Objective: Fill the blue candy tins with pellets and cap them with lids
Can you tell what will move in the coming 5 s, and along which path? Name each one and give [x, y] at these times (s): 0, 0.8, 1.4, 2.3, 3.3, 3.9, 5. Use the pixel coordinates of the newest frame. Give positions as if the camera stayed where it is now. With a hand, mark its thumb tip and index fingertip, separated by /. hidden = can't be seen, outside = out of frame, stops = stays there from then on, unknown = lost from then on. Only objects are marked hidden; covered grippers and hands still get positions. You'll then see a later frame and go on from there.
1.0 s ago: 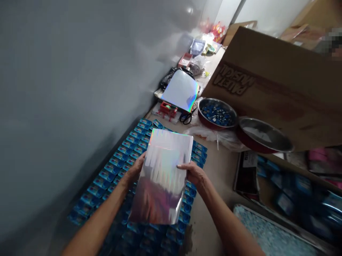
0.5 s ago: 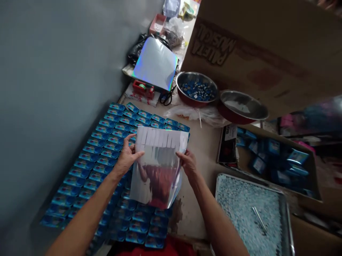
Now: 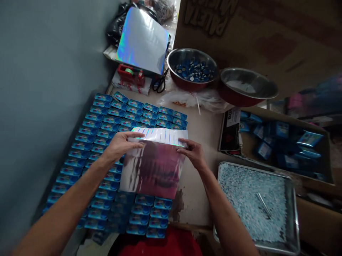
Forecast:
holographic sticker sheet with cut strips: [154, 162] [167, 174] [171, 173] [170, 184] stops
small holographic sticker strip: hidden hidden hidden [141, 157] [123, 117] [103, 98] [107, 98]
left hand: [145, 145]/[144, 136] [149, 150]/[148, 152] [142, 153]/[144, 154] [134, 155]/[134, 150] [115, 112]/[118, 116] [95, 94]/[97, 96] [100, 95]/[101, 97]
right hand: [177, 150]/[178, 141] [157, 148]/[158, 147] [147, 158]/[143, 149] [136, 158]/[143, 160] [123, 113]/[131, 118] [108, 97]/[113, 100] [111, 96]/[115, 100]

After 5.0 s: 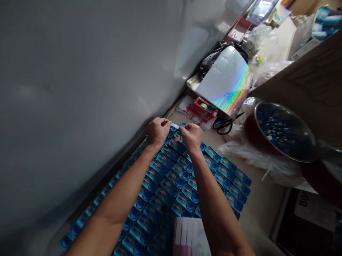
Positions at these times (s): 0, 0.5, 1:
small holographic sticker strip: [175, 127] [180, 129] [222, 151]
left hand: [170, 122]/[169, 122] [172, 123]/[171, 124] [216, 146]/[211, 145]

